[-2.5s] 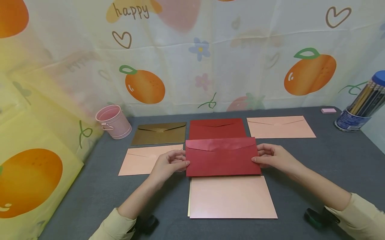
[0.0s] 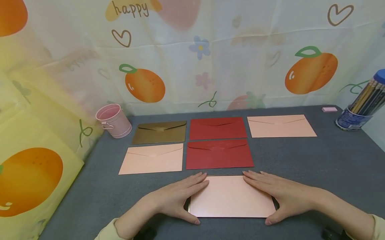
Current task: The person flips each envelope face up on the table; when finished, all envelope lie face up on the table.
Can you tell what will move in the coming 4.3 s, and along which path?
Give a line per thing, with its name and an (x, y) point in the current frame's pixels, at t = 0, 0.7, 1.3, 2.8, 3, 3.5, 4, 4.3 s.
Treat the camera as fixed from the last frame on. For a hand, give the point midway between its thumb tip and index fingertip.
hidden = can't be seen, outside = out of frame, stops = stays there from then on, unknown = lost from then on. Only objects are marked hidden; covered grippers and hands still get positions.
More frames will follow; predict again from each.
pale pink envelope: (232, 196) (232, 185) (234, 177) (280, 148) (290, 150) (294, 152) stops
left hand: (201, 200) (200, 190) (197, 181) (241, 148) (250, 150) (253, 150) (237, 171) (219, 198)
right hand: (249, 196) (252, 188) (254, 180) (306, 146) (319, 147) (325, 150) (282, 147) (250, 185)

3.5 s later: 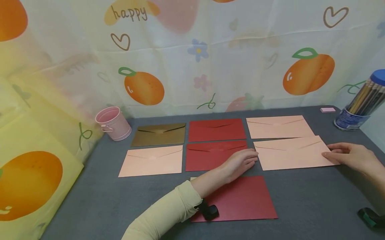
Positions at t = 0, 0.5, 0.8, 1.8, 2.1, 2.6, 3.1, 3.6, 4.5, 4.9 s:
red envelope: (233, 198) (233, 198) (233, 198) (232, 198) (231, 192) (230, 183) (223, 184) (188, 184) (144, 194) (144, 194)
left hand: (251, 151) (236, 172) (218, 199) (204, 204) (201, 199) (193, 185) (188, 183) (156, 173) (114, 187) (113, 187)
right hand: (324, 150) (281, 148) (249, 186) (247, 200) (250, 196) (253, 186) (247, 187) (211, 185) (175, 189) (180, 187)

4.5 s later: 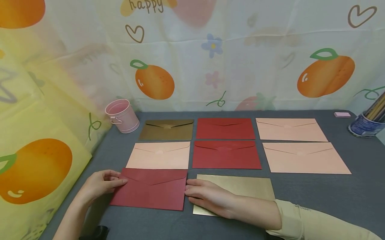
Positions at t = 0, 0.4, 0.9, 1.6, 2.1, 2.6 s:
shiny gold envelope: (235, 195) (235, 195) (235, 195) (235, 195) (238, 197) (241, 189)
left hand: (122, 179) (120, 179) (150, 165) (205, 199) (205, 198) (202, 196)
right hand: (183, 185) (188, 184) (219, 185) (258, 202) (257, 203) (264, 193)

